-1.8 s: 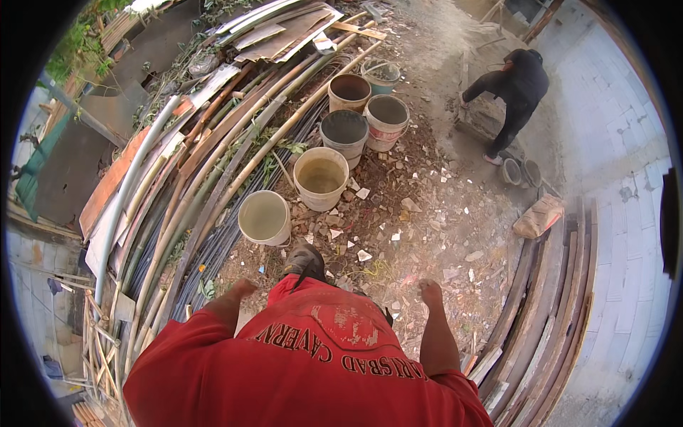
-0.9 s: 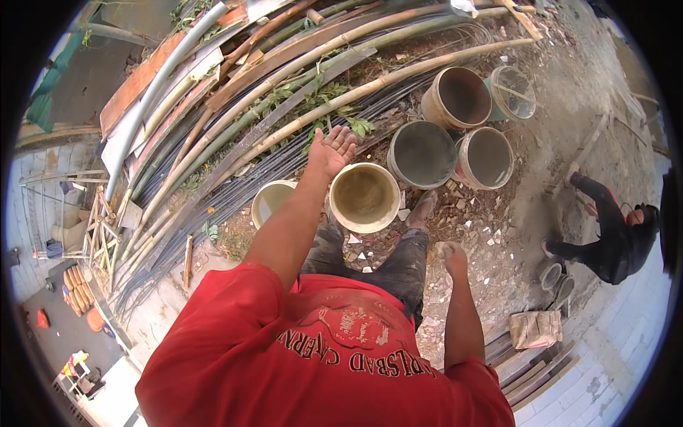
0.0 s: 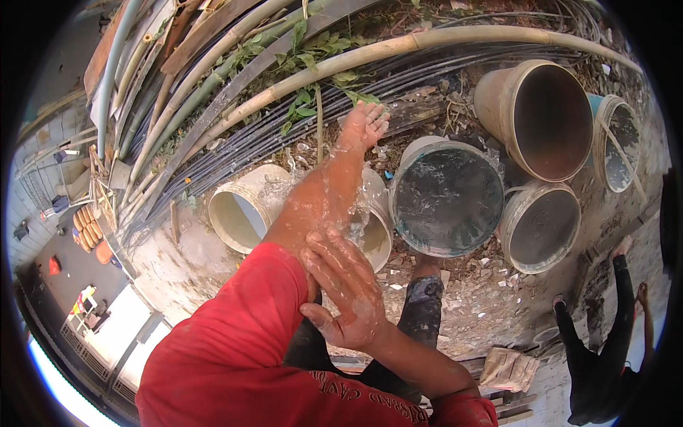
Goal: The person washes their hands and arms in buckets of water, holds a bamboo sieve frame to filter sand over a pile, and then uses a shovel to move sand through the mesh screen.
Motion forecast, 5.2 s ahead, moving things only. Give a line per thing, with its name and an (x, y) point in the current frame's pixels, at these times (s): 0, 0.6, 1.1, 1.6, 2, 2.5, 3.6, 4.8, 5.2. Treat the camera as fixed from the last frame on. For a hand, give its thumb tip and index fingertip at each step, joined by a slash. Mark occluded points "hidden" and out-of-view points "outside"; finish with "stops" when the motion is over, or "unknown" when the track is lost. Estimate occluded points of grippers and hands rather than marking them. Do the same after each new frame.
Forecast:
left hand: (360, 101)/(375, 104) (377, 125)/(379, 126) (360, 137)/(356, 135) (379, 142)/(389, 130) (420, 175)/(423, 185) (490, 334)/(522, 278) (483, 196)/(478, 215) (364, 105)/(368, 112) (422, 133)/(416, 124)
right hand: (303, 302)/(306, 255) (431, 146)/(437, 134) (356, 202)/(333, 202) (344, 95)/(362, 114) (481, 104)/(467, 111) (443, 64)/(429, 71) (472, 136)/(472, 131) (418, 170)/(401, 185) (246, 231)/(281, 213)

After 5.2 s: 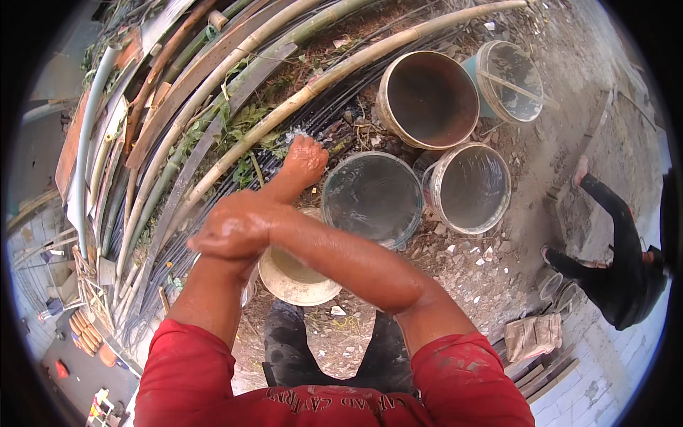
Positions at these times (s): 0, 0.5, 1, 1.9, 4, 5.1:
left hand: (325, 159)/(319, 154) (354, 192)/(348, 192) (504, 338)/(521, 325) (345, 262)/(337, 256) unknown
right hand: (207, 239)/(231, 235) (444, 214)/(440, 221) (485, 212)/(476, 219) (420, 387)/(422, 381) (617, 126)/(614, 130) (626, 88)/(625, 91)

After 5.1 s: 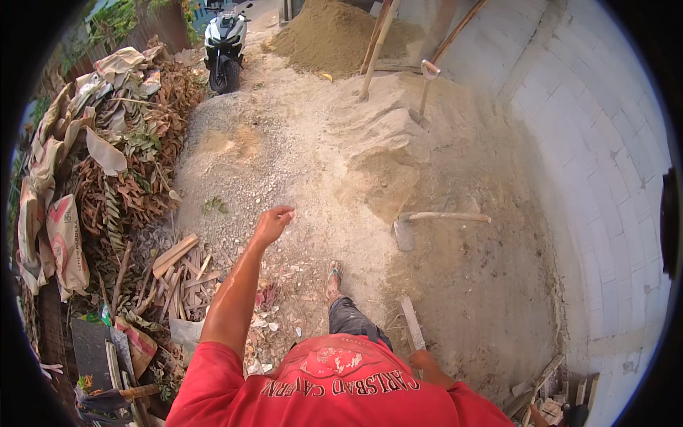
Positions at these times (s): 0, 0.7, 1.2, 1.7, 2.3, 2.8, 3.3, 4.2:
shovel with white D-grip: (425, 96) (425, 96) (425, 99) (419, 57) (375, 24) (338, 5) (324, 19) (317, 35)
left hand: (291, 213)/(289, 210) (247, 223)/(249, 227) (331, 72)/(331, 75) (282, 118)/(282, 122) (287, 79)/(286, 83) (272, 70)/(272, 73) (273, 56)/(273, 59) (310, 42)/(309, 43)
right hand: (407, 362)/(411, 361) (394, 93)/(400, 90) (428, 83)/(435, 81) (410, 24)/(415, 24) outside outside outside (307, 17)/(309, 25)

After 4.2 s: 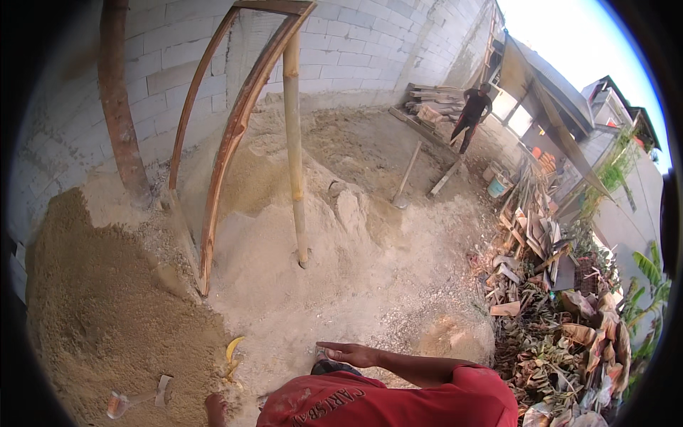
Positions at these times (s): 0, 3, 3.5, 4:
bamboo support pole: (295, 149) (420, 115) (442, 93) (418, 65)
wood-framed mesh sieve: (224, 133) hidden hidden (253, 96)
right hand: (329, 352)/(320, 344) (436, 91)/(430, 93) (452, 74)/(448, 76) (402, 61)/(401, 62)

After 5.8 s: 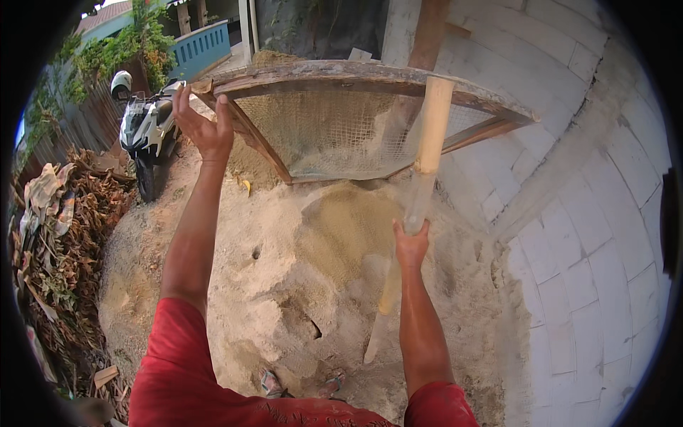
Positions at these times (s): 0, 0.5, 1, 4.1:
bamboo support pole: (417, 205) (416, 208) (389, 187) (371, 169)
wood-framed mesh sieve: (347, 128) (364, 134) (354, 115) hidden
left hand: (227, 95)/(192, 85) (387, 98)/(388, 73) (380, 56)/(378, 35) unknown
right hand: (397, 222)/(416, 220) (394, 226)/(413, 223) (372, 205)/(392, 203) (362, 185)/(378, 179)

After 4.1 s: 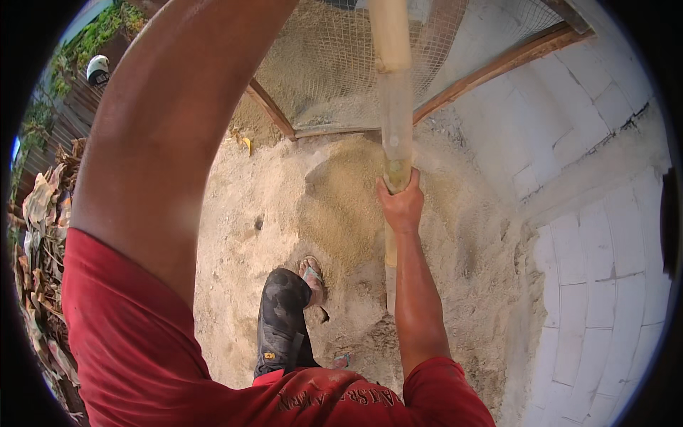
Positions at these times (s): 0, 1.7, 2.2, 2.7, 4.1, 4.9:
bamboo support pole: (397, 155) (478, 198) (443, 220) (458, 133) (403, 132) (413, 163)
wood-framed mesh sieve: hidden hidden hidden (365, 57) (359, 42) (375, 65)
right hand: (384, 179)/(406, 169) (525, 158)/(537, 144) (463, 170)/(486, 169) (438, 155)/(463, 153) (393, 173)/(414, 165) (395, 202)/(420, 189)

